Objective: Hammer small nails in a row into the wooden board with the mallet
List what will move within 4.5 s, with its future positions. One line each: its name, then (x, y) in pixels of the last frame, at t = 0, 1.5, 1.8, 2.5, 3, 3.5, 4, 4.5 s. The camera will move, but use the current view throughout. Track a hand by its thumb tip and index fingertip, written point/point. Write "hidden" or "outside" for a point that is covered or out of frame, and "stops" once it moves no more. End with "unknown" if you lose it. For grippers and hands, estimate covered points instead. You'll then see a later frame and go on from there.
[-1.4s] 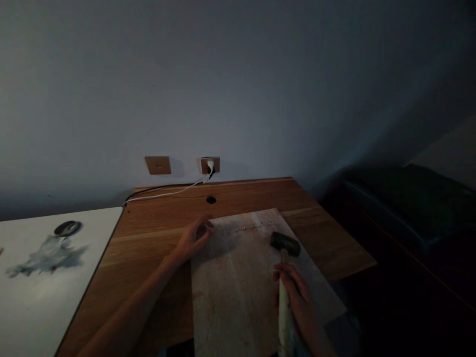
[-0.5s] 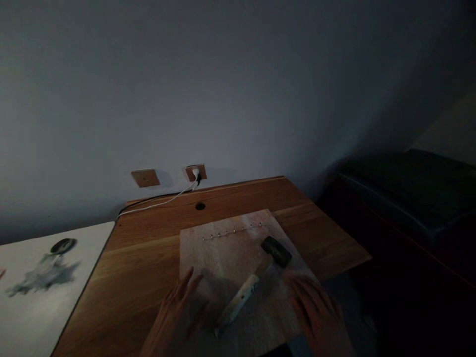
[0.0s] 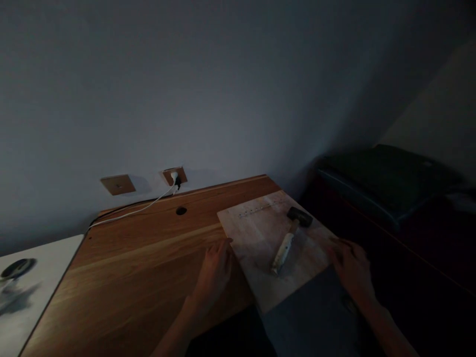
pale wooden board: (271, 238) (248, 255) (209, 274) stops
left hand: (231, 258)/(235, 245) (190, 220)/(191, 216) (156, 227)/(153, 225) (164, 249)/(175, 240) (160, 246)/(173, 247) (169, 245)/(177, 250) stops
right hand: (330, 249)/(330, 242) (327, 267)/(335, 259) (296, 289)/(301, 280) (236, 228)/(235, 225) (219, 227)/(220, 219) (217, 230)/(217, 229) (212, 231)/(207, 232) (209, 230)/(203, 233)

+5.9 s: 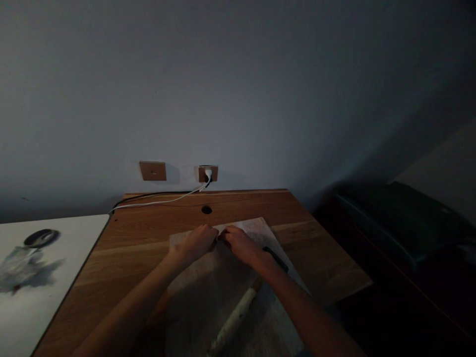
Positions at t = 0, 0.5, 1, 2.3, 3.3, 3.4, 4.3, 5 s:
black-headed mallet with pale handle: (251, 293) (251, 293) (251, 293) (251, 293) (251, 293) (251, 293) (251, 293) (257, 306)
pale wooden board: (236, 284) (236, 284) (236, 284) (231, 286) (158, 283) (159, 282) (234, 292) (230, 287)
left hand: (208, 243)/(211, 249) (208, 240)/(212, 246) (208, 245)/(213, 252) (194, 343)/(202, 320) outside/(53, 353) outside/(54, 353) outside (234, 253)/(237, 253)
right hand: (226, 240)/(218, 246) (223, 239)/(216, 244) (228, 241)/(221, 244) (303, 286)/(302, 273) (238, 309)/(234, 288) (235, 310)/(232, 290) (310, 299)/(305, 288) (262, 296)/(253, 301)

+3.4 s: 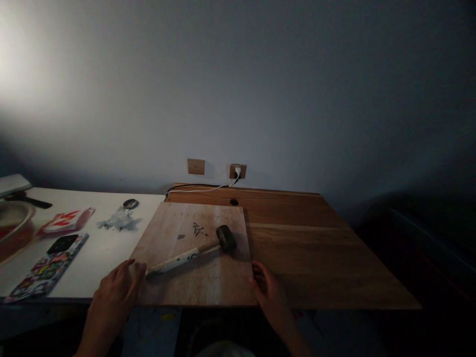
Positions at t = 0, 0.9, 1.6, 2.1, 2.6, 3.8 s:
black-headed mallet with pale handle: (197, 252) (197, 252) (268, 281) (309, 292) hidden (302, 259)
pale wooden board: (196, 247) (253, 271) (250, 267) stops
small metal nail: hidden hidden hidden (264, 234) (279, 231) (281, 230)
left hand: (125, 285)/(140, 266) (199, 292)/(198, 299) (255, 236)/(258, 238) (260, 235)/(265, 236) (278, 229)/(282, 230) (277, 231)/(282, 231)
right hand: (252, 276)/(251, 264) (326, 290)/(323, 284) (276, 269)/(268, 275) (313, 282)/(312, 275) unknown

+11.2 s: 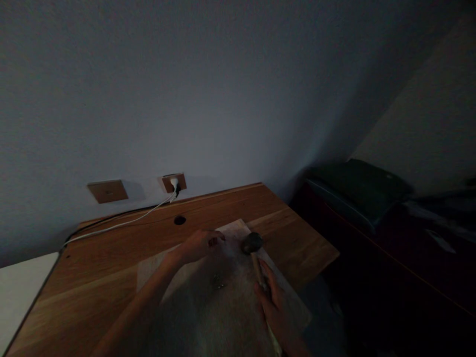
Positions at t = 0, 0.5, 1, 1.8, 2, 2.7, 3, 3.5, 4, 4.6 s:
black-headed mallet with pale handle: (261, 279) (260, 280) (241, 272) (240, 277) (237, 274) (256, 289) stops
left hand: (214, 248)/(223, 245) (214, 247)/(217, 246) (214, 248)/(219, 240) (212, 250)/(219, 237) (213, 249)/(218, 239) (209, 273)/(213, 271) (208, 286)/(219, 285) (202, 261)/(209, 256) (201, 250)/(206, 249) (202, 252)/(206, 251)
right hand: (259, 280)/(260, 261) (258, 280)/(259, 261) (236, 273)/(236, 253) (234, 279)/(234, 256) (232, 278)/(231, 254) (255, 297)/(252, 273) (255, 294)/(253, 270) stops

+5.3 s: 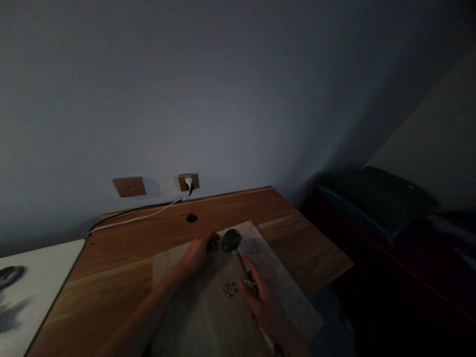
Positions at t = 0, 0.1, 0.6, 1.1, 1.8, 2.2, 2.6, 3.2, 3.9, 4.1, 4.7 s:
black-headed mallet with pale handle: (246, 278) (243, 277) (240, 278) (252, 286) (252, 285) (252, 285) (252, 286) (244, 284) (231, 281) (230, 281) (241, 283)
left hand: (212, 251)/(219, 244) (212, 252)/(219, 242) (210, 252)/(220, 240) (211, 268)/(209, 263) (198, 254)/(210, 247) (203, 251)/(208, 251) (201, 253)/(205, 254) (201, 254)/(208, 252) (205, 254)/(212, 248) stops
right hand: (241, 280)/(241, 258) (238, 279)/(237, 256) (235, 279)/(235, 256) (249, 292)/(247, 268) (249, 289)/(248, 266) (249, 288)/(248, 267) (249, 287)/(247, 266) (241, 289)/(240, 265) (223, 283)/(223, 259) (223, 284)/(224, 260) (237, 288)/(236, 264)

